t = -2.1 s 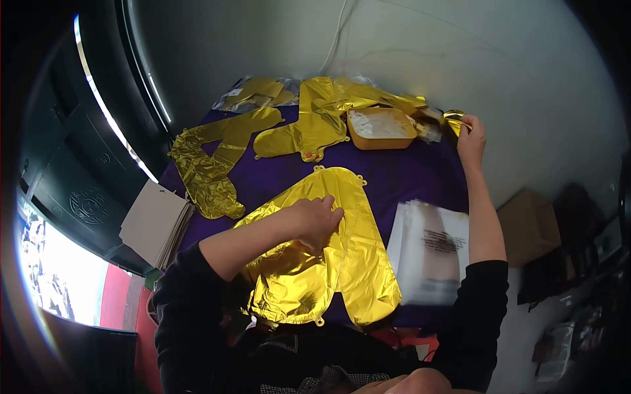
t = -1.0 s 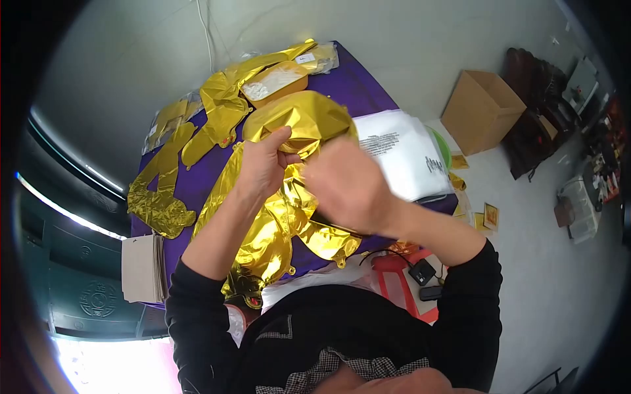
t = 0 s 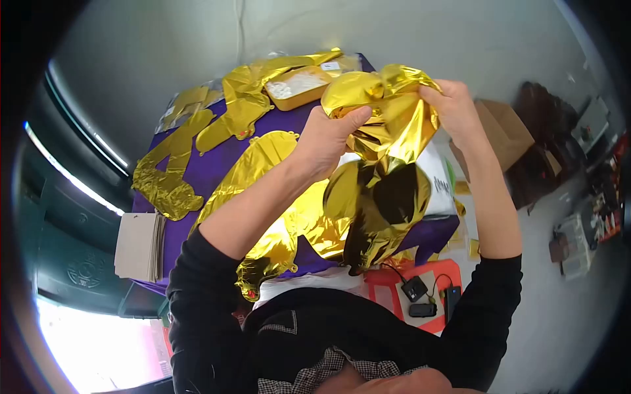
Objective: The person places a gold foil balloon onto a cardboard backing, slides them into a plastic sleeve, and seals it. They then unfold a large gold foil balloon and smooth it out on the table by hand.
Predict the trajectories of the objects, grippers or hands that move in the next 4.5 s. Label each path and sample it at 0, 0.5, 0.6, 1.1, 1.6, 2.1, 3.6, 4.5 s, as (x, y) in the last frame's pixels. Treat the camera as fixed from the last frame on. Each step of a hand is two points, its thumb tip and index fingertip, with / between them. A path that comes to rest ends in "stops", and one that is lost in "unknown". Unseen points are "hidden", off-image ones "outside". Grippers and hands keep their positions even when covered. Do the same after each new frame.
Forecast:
large gold foil number balloon: (373, 148) (157, 70) (132, 94) (124, 128) (144, 105) (164, 124) (167, 138) (248, 213)
narrow gold foil balloon: (402, 158) (446, 89) (454, 93) (367, 55) (318, 71) (325, 70) stops
left hand: (369, 108)/(370, 100) (97, 77)/(102, 73) (76, 91)/(81, 87) (99, 128)/(89, 106) (120, 85)/(125, 78) (97, 57)/(102, 44) (99, 43)/(106, 31) (196, 277)/(192, 271)
right hand: (418, 88)/(411, 92) (503, 82)/(501, 89) (496, 70)/(495, 76) (322, 42)/(323, 39) (282, 73)/(286, 63) (252, 100)/(248, 85) (221, 158)/(228, 157) (276, 154)/(274, 144)

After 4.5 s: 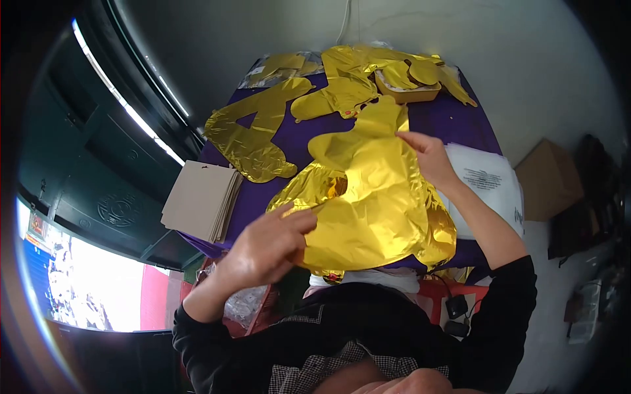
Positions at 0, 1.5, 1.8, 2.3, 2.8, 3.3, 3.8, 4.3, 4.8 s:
large gold foil number balloon: (365, 197) (352, 210) (353, 206) (350, 208) (354, 207) (348, 207) (350, 205) (350, 209) (348, 210)
left hand: (295, 254)/(299, 248) (298, 254)/(301, 249) (294, 248)/(296, 243) (294, 262)/(301, 247) (326, 191)/(336, 164) (353, 147)/(352, 135) (353, 149)/(352, 136) (378, 164)/(378, 142) (382, 162)/(385, 142)
right hand: (399, 145)/(395, 134) (450, 221)/(440, 215) (449, 220)/(440, 215) (446, 218)/(438, 214) (434, 176)/(430, 172) (409, 129)/(413, 133) (407, 126)/(406, 128) (424, 144)/(420, 143) (448, 195)/(443, 189)

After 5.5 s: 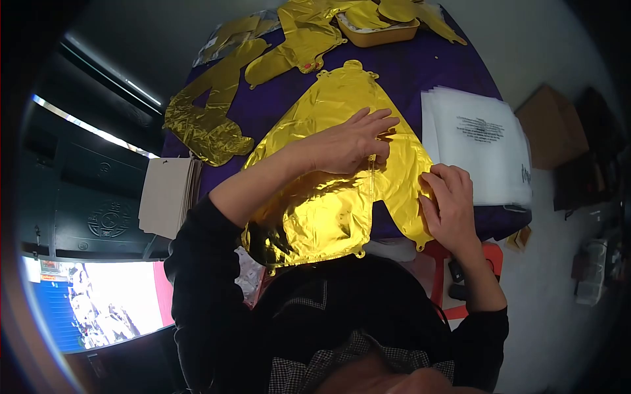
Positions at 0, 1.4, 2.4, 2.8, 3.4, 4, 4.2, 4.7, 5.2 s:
left hand: (372, 160)/(379, 160) (315, 202)/(336, 159) (316, 188)/(334, 147) (317, 187)/(333, 147) (318, 190)/(332, 147) (318, 191)/(334, 150) (317, 188)/(333, 152) (319, 192)/(334, 151) (287, 138)/(286, 109)
right hand: (429, 198)/(430, 177) (428, 199)/(427, 180) (428, 200)/(427, 179) (427, 199)/(427, 179) (402, 212)/(388, 188) (380, 211)/(360, 195) (357, 203)/(345, 192) (330, 180)/(326, 158) (332, 168)/(333, 140)

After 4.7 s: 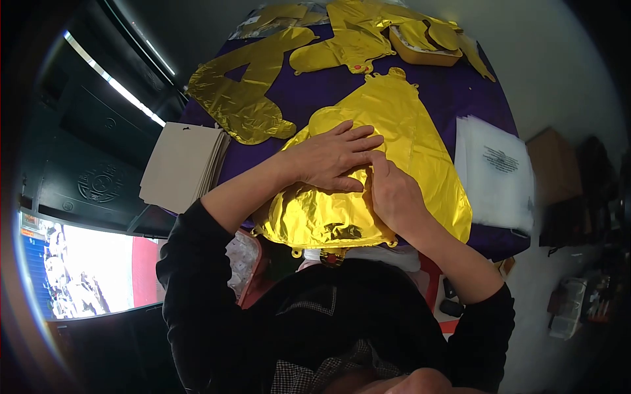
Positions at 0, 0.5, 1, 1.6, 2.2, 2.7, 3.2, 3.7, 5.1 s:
large gold foil number balloon: (337, 177) (337, 177) (325, 173) (330, 170) (334, 174) (341, 175) (358, 182) (365, 187) (372, 183)
wide two-legged gold foil balloon: (424, 163) (424, 163) (424, 163) (430, 160) (435, 166) (423, 156) (422, 151) (417, 147) (407, 126)
left hand: (361, 190)/(381, 154) (344, 131)/(347, 102) (271, 171)/(248, 164) (281, 180)/(263, 178) (316, 182)/(304, 178) (326, 184)/(331, 145) (372, 199)/(360, 143) (385, 192)/(366, 146) (385, 192)/(366, 148)
right hand: (372, 181)/(374, 159) (376, 169)/(379, 143) (376, 166)/(379, 161) (352, 200)/(378, 160) (351, 202)/(377, 159) (365, 184)/(378, 164) (367, 182)/(372, 168) (373, 187)/(369, 167) (384, 162)/(371, 160)

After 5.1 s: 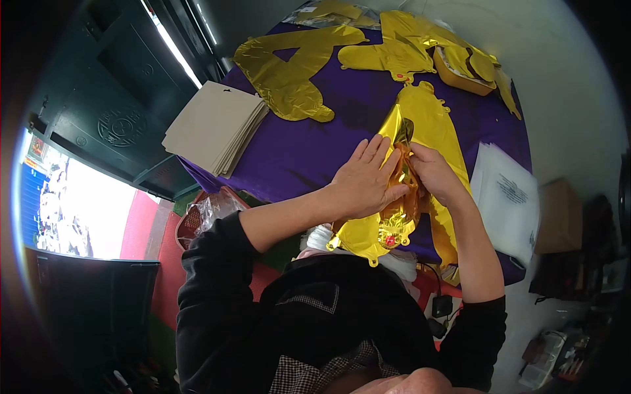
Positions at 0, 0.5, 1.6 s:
wide two-legged gold foil balloon: (436, 138) (433, 124) (433, 182)
right hand: (409, 164)/(397, 161) (425, 152)/(418, 140) (419, 141)/(415, 122)

